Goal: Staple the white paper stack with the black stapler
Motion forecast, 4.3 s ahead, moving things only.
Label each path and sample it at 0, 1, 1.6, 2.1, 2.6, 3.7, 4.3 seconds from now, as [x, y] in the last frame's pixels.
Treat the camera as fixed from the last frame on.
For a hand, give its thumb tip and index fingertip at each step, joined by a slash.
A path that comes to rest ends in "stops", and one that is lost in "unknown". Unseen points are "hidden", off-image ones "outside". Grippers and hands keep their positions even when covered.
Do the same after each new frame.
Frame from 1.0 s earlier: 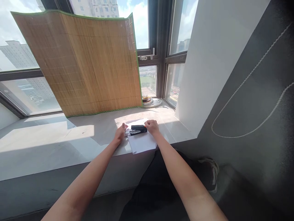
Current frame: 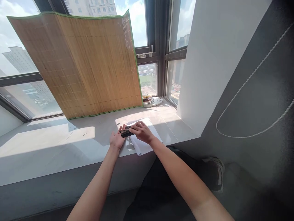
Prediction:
black stapler: [128, 132] [140, 125] [127, 131] [127, 131] [127, 131] [127, 131] [131, 129]
right hand: [134, 130]/[130, 131] [142, 129]/[142, 125] [130, 132]/[127, 126] [131, 131]/[129, 132] [158, 123]/[154, 122] [150, 119]/[147, 117] [136, 133]/[135, 130]

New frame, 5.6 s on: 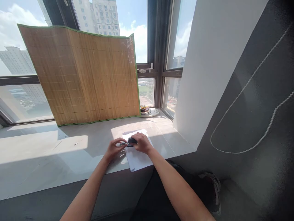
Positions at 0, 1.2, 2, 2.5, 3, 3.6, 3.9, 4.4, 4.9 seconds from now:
black stapler: [132, 142] [132, 144] [155, 135] [148, 135] [146, 136] [143, 137] [142, 138] [148, 130] [140, 136]
white paper stack: [137, 153] [137, 153] [139, 150] [139, 151] [140, 152] [140, 152] [139, 152] [139, 151] [146, 148]
left hand: [127, 144]/[127, 143] [129, 146]/[127, 141] [128, 144]/[130, 143] [139, 147]/[141, 142] [143, 152]/[146, 142] [143, 153]/[146, 143] [143, 152]/[146, 143] [135, 140]/[138, 141] [124, 136]/[124, 141]
right hand: [132, 144]/[131, 141] [127, 149]/[129, 147] [154, 135]/[151, 131] [146, 135]/[145, 131] [145, 135]/[142, 133] [144, 136]/[140, 136] [145, 139]/[140, 138] [152, 133]/[152, 127] [145, 140]/[143, 136]

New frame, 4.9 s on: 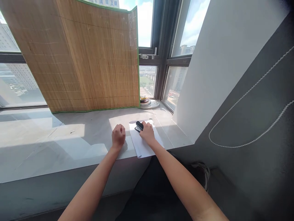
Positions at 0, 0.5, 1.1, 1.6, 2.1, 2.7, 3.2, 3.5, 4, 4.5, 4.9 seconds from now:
black stapler: [140, 126] [153, 128] [99, 134] [99, 134] [99, 134] [99, 134] [99, 134] [99, 134] [99, 134] [98, 132] [104, 133]
white paper stack: [145, 139] [156, 138] [143, 139] [101, 145] [101, 144] [101, 144] [101, 144] [101, 144] [101, 144] [101, 144] [106, 146]
left hand: [122, 126]/[123, 131] [122, 127]/[123, 131] [91, 135]/[89, 131] [84, 131]/[89, 132] [78, 137]/[78, 132] [79, 137]/[80, 134] [80, 137]/[80, 134] unknown
right hand: [144, 131]/[142, 126] [150, 127]/[153, 125] [138, 123]/[137, 119] [99, 125]/[100, 120] [135, 123]/[135, 129] [133, 129]/[140, 129] [135, 129]/[144, 132] [134, 131]/[143, 133] [131, 130]/[134, 136] [96, 137]/[100, 127] [104, 141]/[106, 139]

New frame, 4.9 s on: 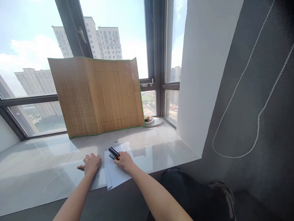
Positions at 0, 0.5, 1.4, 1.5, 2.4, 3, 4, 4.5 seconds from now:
black stapler: [114, 154] [140, 147] [139, 151] [140, 151] [141, 151] [137, 150] [141, 150] [143, 151]
white paper stack: [118, 166] [145, 159] stops
left hand: [96, 156]/[93, 157] [95, 158]/[95, 157] [134, 160]/[133, 154] [134, 159]/[133, 153] [133, 158]/[131, 152] [119, 147]/[123, 146] [123, 152]/[125, 148] [132, 151]/[134, 151]
right hand: [115, 161]/[118, 160] [143, 152]/[141, 149] [144, 154]/[140, 149] [144, 153]/[140, 147] [150, 145]/[150, 152] [143, 151]/[139, 149] [144, 152]/[144, 149] [132, 161]/[132, 160]

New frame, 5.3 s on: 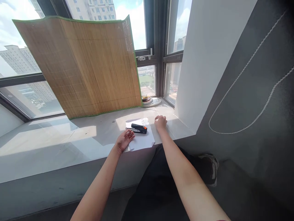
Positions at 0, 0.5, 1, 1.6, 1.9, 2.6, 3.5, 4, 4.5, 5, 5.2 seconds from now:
black stapler: [139, 128] [139, 128] [139, 128] [139, 128] [136, 128] [133, 130] [132, 130] [132, 130] [137, 127] [130, 130] [130, 131]
small strip of staples: [113, 122] hidden hidden hidden [121, 128] [123, 130] hidden hidden hidden hidden hidden
left hand: [130, 130]/[130, 130] [119, 122]/[118, 123] [116, 126]/[117, 124] [119, 128]/[118, 128] [122, 129]/[123, 127] [124, 130]/[125, 128] [125, 131]/[128, 130] [125, 132]/[128, 131] [126, 131]/[128, 131] [125, 131]/[123, 131] [124, 131]/[124, 131]
right hand: [156, 120]/[154, 119] [154, 118]/[152, 117] [154, 118]/[153, 115] [148, 118]/[145, 119] [134, 129]/[136, 125] [136, 132]/[134, 128] [135, 133]/[134, 129] [135, 133]/[134, 130] [138, 128]/[135, 124] [131, 131]/[128, 128] [130, 132]/[127, 129]

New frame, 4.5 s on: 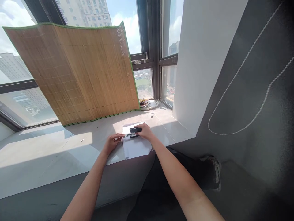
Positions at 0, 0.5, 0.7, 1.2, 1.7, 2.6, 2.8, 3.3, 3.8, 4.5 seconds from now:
black stapler: [135, 132] [128, 136] [128, 137] [149, 123] [148, 128] [147, 131] [145, 130] [143, 128] [141, 128] [140, 130]
white paper stack: [136, 142] [136, 142] [136, 142] [135, 140] [131, 141] [128, 140] [126, 141] [129, 143] stops
left hand: [123, 137]/[125, 137] [122, 138]/[121, 137] [122, 137]/[121, 137] [126, 140]/[128, 137] [124, 139]/[125, 138] [120, 138]/[121, 137] [123, 139]/[126, 139] [137, 147]/[140, 139] [137, 146]/[140, 135] [137, 145]/[140, 135]
right hand: [136, 133]/[133, 129] [129, 137]/[126, 134] [128, 138]/[125, 135] [148, 124]/[146, 120] [147, 129]/[145, 125] [145, 132]/[142, 129] [144, 132]/[140, 129] [143, 129]/[139, 127] [142, 129]/[137, 126] [142, 130]/[135, 129]

